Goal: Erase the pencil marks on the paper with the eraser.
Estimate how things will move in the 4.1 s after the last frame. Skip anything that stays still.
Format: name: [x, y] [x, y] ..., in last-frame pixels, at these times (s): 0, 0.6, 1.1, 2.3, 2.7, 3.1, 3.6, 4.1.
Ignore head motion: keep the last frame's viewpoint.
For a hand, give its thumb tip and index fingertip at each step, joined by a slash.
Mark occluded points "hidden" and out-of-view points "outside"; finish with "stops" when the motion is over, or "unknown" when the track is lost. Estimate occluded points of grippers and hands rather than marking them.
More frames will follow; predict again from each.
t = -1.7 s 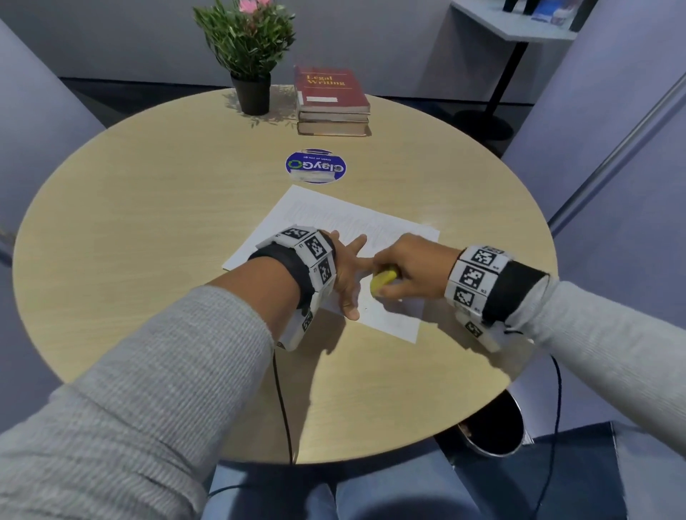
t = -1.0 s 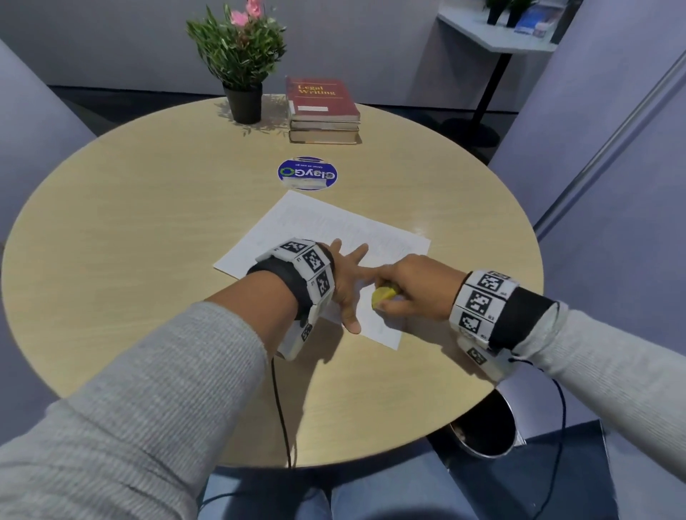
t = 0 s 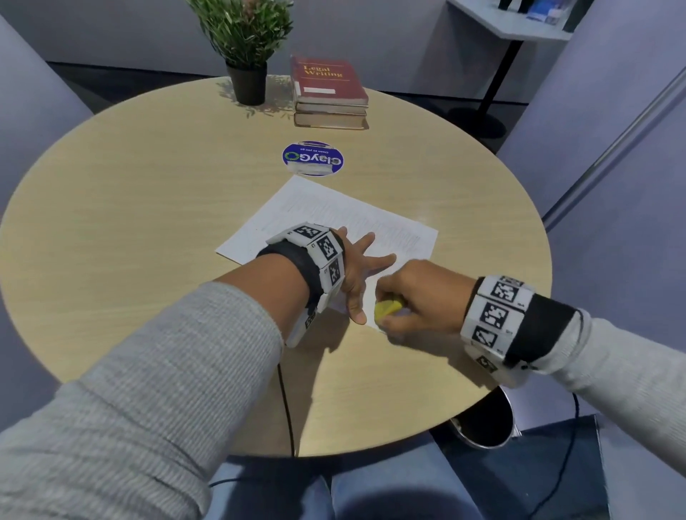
yellow eraser: [388, 308] [420, 287] [396, 313] [414, 292] [434, 291] [399, 321] [382, 339] [415, 287]
white sheet of paper: [328, 249] [329, 250] [328, 249] [330, 252] [325, 263] stops
left hand: [363, 324]/[392, 259] [371, 328]/[401, 252] [369, 323]/[406, 262] [375, 328]/[410, 261] [377, 350]/[399, 261] [366, 347]/[393, 262] [365, 350]/[395, 261] [384, 330]/[403, 252]
right hand: [377, 316]/[381, 306] [411, 299]/[417, 288] [389, 319]/[394, 312] [407, 306]/[409, 306] [423, 299]/[428, 293] [392, 327]/[397, 311] [378, 347]/[388, 332] [405, 296]/[412, 285]

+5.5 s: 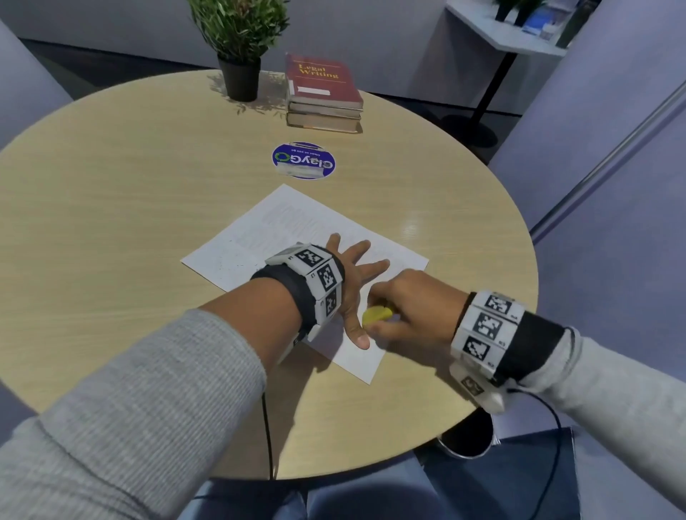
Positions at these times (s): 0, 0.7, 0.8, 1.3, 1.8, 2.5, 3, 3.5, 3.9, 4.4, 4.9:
yellow eraser: [377, 315] [391, 280] [391, 279] [375, 293] [385, 289] [385, 275] [363, 307] [370, 276] [366, 297] [363, 291] [357, 297]
left hand: [363, 345]/[387, 258] [364, 337]/[373, 252] [358, 334]/[366, 254] [357, 337]/[367, 256] [356, 337]/[364, 255] [355, 337]/[363, 255] [354, 338]/[364, 255] [352, 341]/[364, 255] [352, 341]/[363, 254] [359, 338]/[359, 247] [349, 326]/[329, 245]
right hand: [369, 328]/[379, 321] [382, 291]/[389, 283] [380, 290]/[388, 281] [368, 301]/[378, 292] [373, 300]/[383, 292] [375, 285]/[385, 278] [352, 319]/[363, 308] [360, 284]/[369, 275] [359, 308]/[365, 299] [356, 300]/[366, 291] [350, 310]/[359, 300]

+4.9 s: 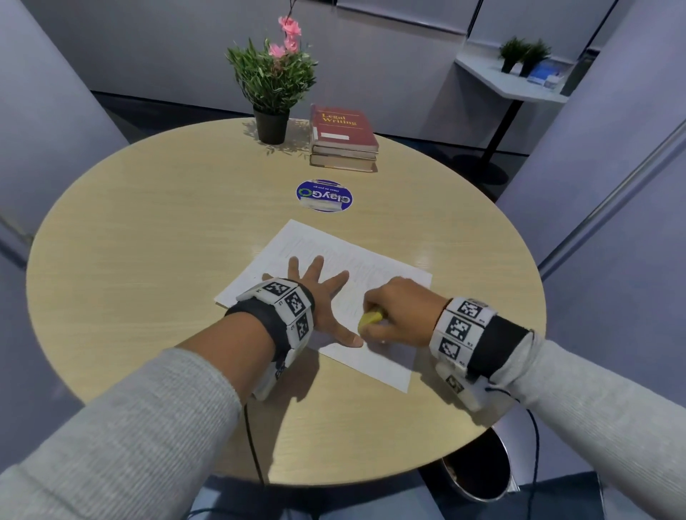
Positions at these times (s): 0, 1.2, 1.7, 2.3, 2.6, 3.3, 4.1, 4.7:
yellow eraser: [371, 318] [369, 302] [384, 297] [367, 301] [359, 306] [367, 287] [344, 303] [344, 283]
left hand: [363, 345]/[346, 271] [363, 351]/[349, 272] [363, 351]/[349, 274] [362, 352]/[349, 273] [359, 351]/[348, 272] [360, 352]/[348, 273] [357, 349]/[331, 267] [360, 349]/[334, 267]
right hand: [365, 330]/[373, 322] [362, 313]/[369, 307] [375, 305]/[384, 302] [359, 311]/[367, 306] [352, 316]/[359, 312] [357, 296]/[365, 291] [342, 314]/[349, 310] [341, 292]/[347, 290]

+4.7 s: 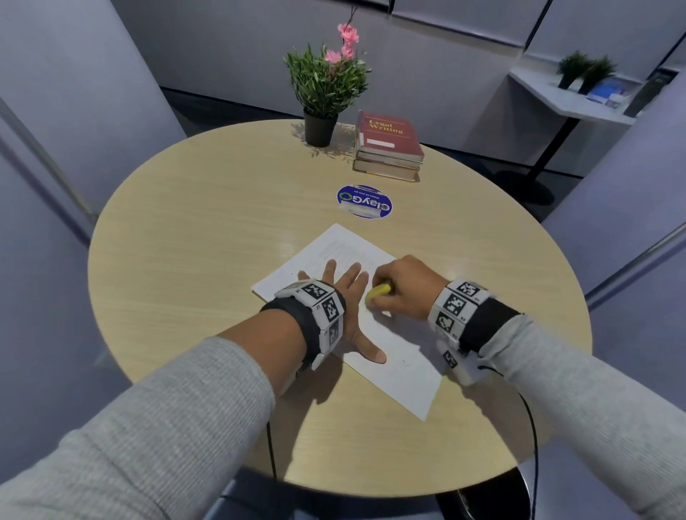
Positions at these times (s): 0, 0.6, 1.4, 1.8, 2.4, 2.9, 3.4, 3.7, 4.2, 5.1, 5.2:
yellow eraser: [378, 292] [379, 292] [381, 298] [360, 310] [360, 296] [361, 290] [353, 287] [365, 273] [341, 294] [356, 270] [346, 275]
left hand: [388, 360]/[369, 274] [364, 330]/[335, 260] [359, 333]/[336, 261] [357, 334]/[335, 262] [357, 335]/[336, 263] [357, 335]/[336, 262] [358, 336]/[337, 263] [357, 336]/[337, 263] [358, 338]/[338, 264] [340, 320]/[314, 257] [340, 320]/[314, 256]
right hand: [374, 300]/[380, 299] [371, 301]/[380, 298] [374, 306]/[381, 304] [354, 322]/[361, 316] [352, 305]/[362, 300] [353, 298]/[362, 295] [346, 295]/[355, 292] [354, 281]/[364, 279] [337, 304]/[339, 299] [344, 278]/[356, 275] [338, 281]/[349, 278]

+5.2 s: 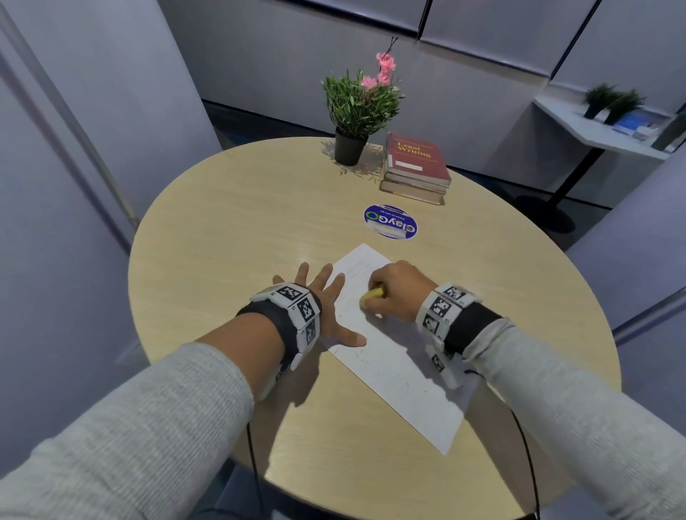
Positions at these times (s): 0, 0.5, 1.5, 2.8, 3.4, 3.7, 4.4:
yellow eraser: [372, 295] [361, 307] [352, 300] [366, 283] [358, 284] [362, 285] [344, 295]
left hand: [364, 339]/[340, 273] [365, 341]/[340, 274] [366, 341]/[342, 274] [346, 335]/[347, 266] [336, 334]/[345, 268] [333, 331]/[344, 267] [330, 333]/[346, 267]
right hand: [365, 300]/[374, 298] [353, 315]/[362, 311] [345, 309]/[353, 305] [356, 292]/[363, 287] [350, 293]/[360, 288] [353, 295]/[362, 290] [337, 305]/[343, 298]

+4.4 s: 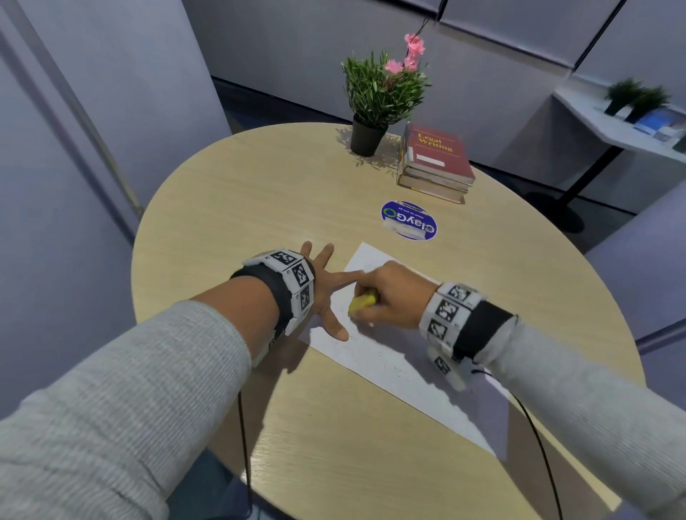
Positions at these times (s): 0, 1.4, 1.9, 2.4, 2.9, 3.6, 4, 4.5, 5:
yellow eraser: [362, 302] [352, 308] [416, 287] [401, 296] [376, 298] [364, 315] [372, 312] [383, 300] [385, 307]
white sheet of paper: [405, 343] [405, 345] [401, 359] [403, 391] stops
left hand: [345, 342]/[363, 269] [341, 343]/[361, 270] [335, 352]/[352, 271] [371, 336]/[373, 264] [370, 350]/[368, 272] stops
right hand: [355, 312]/[361, 305] [344, 321]/[336, 303] [411, 293]/[411, 287] [395, 303]/[401, 293] [370, 305]/[376, 295] [362, 322]/[359, 314] [365, 320]/[375, 316] [378, 305]/[386, 302] [377, 315]/[384, 309]

